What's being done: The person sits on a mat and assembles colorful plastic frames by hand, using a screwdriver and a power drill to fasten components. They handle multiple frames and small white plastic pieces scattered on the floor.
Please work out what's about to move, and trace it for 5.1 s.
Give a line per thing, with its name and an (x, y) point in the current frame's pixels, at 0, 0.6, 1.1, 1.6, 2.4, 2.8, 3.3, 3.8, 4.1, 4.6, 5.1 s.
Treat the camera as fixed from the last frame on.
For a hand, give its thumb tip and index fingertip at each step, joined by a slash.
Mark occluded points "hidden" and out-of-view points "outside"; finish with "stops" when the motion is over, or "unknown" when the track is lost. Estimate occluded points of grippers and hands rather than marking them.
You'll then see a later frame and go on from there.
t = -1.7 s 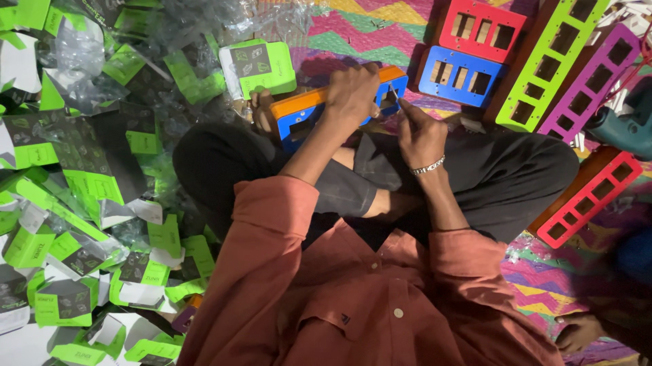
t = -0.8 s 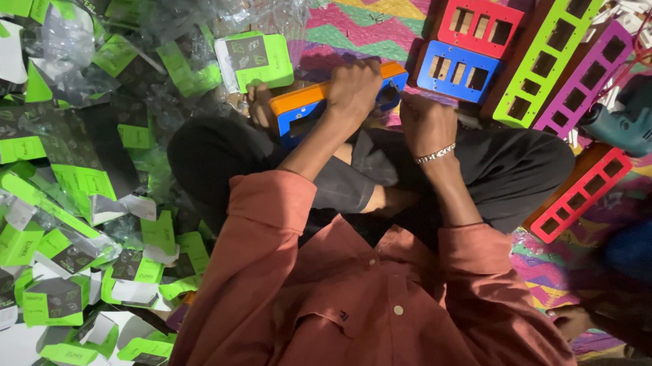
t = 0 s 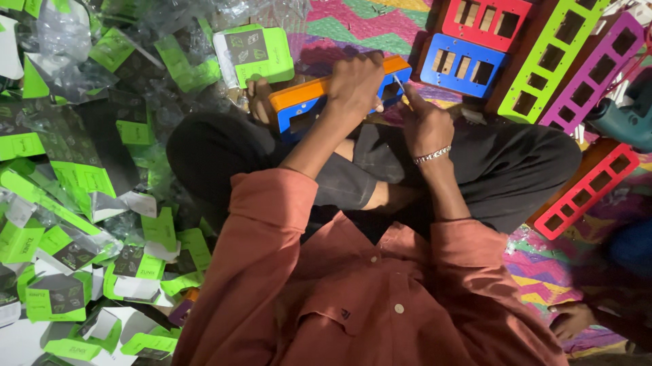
long blue and orange switch frame: (341, 95) (341, 95) (340, 96) (340, 95) (341, 96) (339, 97) (335, 94) (325, 93) (324, 91) (323, 91) (330, 92)
small screwdriver with orange handle: (405, 98) (404, 97) (405, 99) (402, 101) (404, 102) (399, 105) (392, 119) (399, 110) (397, 108) (396, 108) (391, 105)
left hand: (373, 101)/(369, 65) (376, 103)/(369, 66) (375, 102)/(368, 67) (376, 104)/(368, 68) (371, 83)/(370, 65) (370, 96)/(367, 69) (365, 90)/(364, 67) (370, 94)/(361, 62) (371, 98)/(361, 56) (371, 97)/(359, 57) (390, 86)/(368, 58)
right hand: (401, 108)/(405, 85) (400, 105)/(403, 86) (407, 108)/(407, 90) (405, 105)/(403, 99) (403, 106)/(399, 91) (404, 105)/(399, 105) (396, 107)/(387, 105) (404, 100)/(394, 99) (404, 97)/(391, 97) (401, 96)/(390, 102) (393, 99)/(389, 106)

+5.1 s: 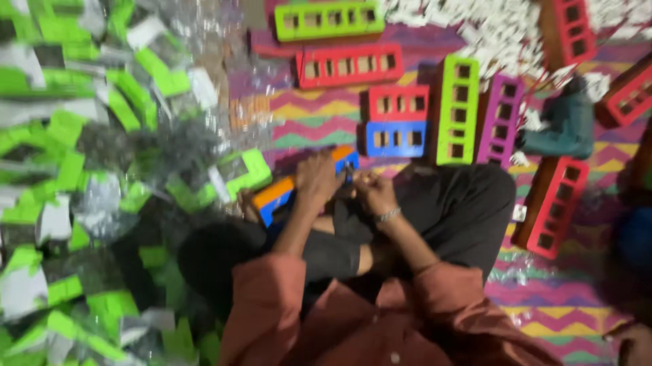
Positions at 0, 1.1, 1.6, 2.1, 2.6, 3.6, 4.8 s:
small screwdriver with orange handle: (357, 183) (359, 180) (363, 182) (363, 182) (363, 182) (364, 180) (378, 186)
left hand: (349, 169)/(327, 155) (347, 175)/(327, 158) (347, 175)/(328, 160) (350, 177)/(329, 160) (348, 175)/(327, 159) (347, 175)/(326, 160) (365, 179)/(327, 165)
right hand: (357, 178)/(355, 183) (364, 180)/(353, 182) (365, 181)/(355, 176) (361, 185)/(356, 177) (367, 184)/(358, 174) (367, 186)/(363, 174) (385, 194)/(378, 186)

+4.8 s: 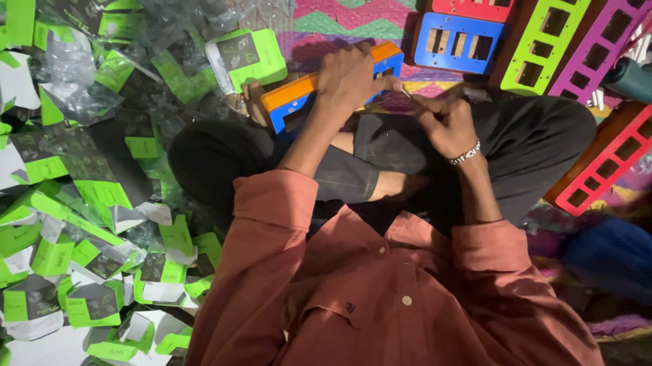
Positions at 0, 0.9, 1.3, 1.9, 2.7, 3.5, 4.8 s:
small screwdriver with orange handle: (416, 100) (421, 102) (417, 98) (400, 89) (399, 89) (397, 83) (400, 91)
left hand: (401, 89)/(356, 61) (408, 89)/(358, 63) (382, 77)/(358, 54) (382, 77)/(360, 55) (381, 79)/(360, 56) (372, 74)/(360, 55) (381, 79)/(360, 52)
right hand: (422, 112)/(415, 100) (430, 111)/(419, 100) (416, 100)/(415, 81) (401, 93)/(400, 75) (397, 91)/(396, 76) stops

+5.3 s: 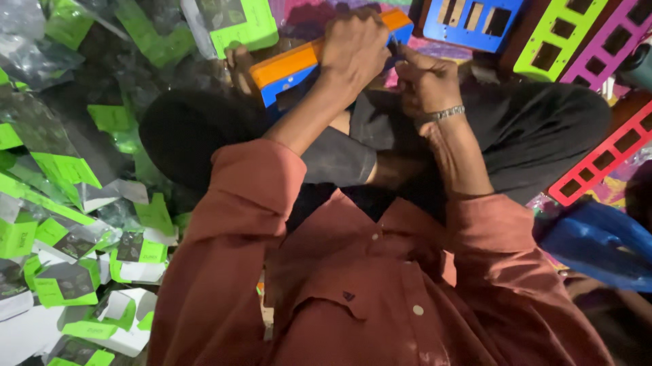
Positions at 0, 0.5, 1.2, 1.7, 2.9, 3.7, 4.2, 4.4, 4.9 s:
small screwdriver with orange handle: (403, 59) (401, 44) (404, 54) (407, 54) (410, 66) (415, 68) stops
right hand: (400, 69)/(394, 52) (416, 62)/(404, 46) (404, 56)/(394, 45) (409, 64)/(401, 45) (410, 66)/(407, 51) (422, 74)/(416, 64) (425, 74)/(421, 66) (426, 71)/(422, 68) (426, 74)/(427, 73)

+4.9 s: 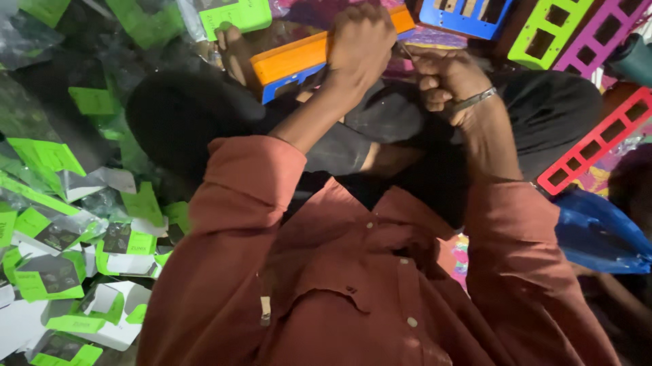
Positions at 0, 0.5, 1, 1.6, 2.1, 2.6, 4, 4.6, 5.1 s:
long blue and orange switch frame: (332, 54) (329, 55) (327, 55) (328, 52) (328, 55) (326, 53) hidden hidden (342, 68)
small screwdriver with orange handle: (412, 58) (409, 56) (398, 39) (412, 58) (395, 61) (393, 58) (394, 46) (394, 60) (418, 83)
left hand: (371, 31)/(365, 21) (370, 36)/(366, 37) (368, 35)/(369, 33) (370, 34)/(366, 31) (371, 35)/(366, 30) (361, 35)/(361, 15) unknown
right hand: (421, 63)/(422, 61) (412, 62)/(416, 61) (405, 55)/(399, 38) (409, 61)/(397, 61) (392, 62)/(379, 65) (391, 61)/(378, 60) (390, 57)/(388, 49) (395, 70)/(389, 63) (421, 95)/(417, 82)

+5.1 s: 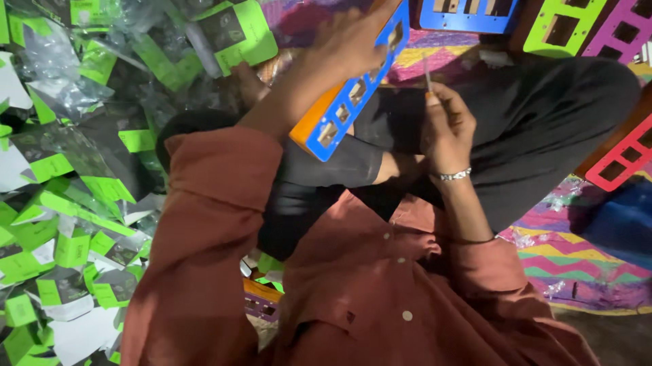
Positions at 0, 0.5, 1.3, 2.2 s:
small screwdriver with orange handle: (429, 87) (415, 58) stops
left hand: (380, 49)/outside (372, 66)/outside (375, 60)/outside (377, 59)/outside
right hand: (432, 99)/(428, 86) (417, 60)/(415, 46) (416, 63)/(410, 50) (415, 62)/(410, 49)

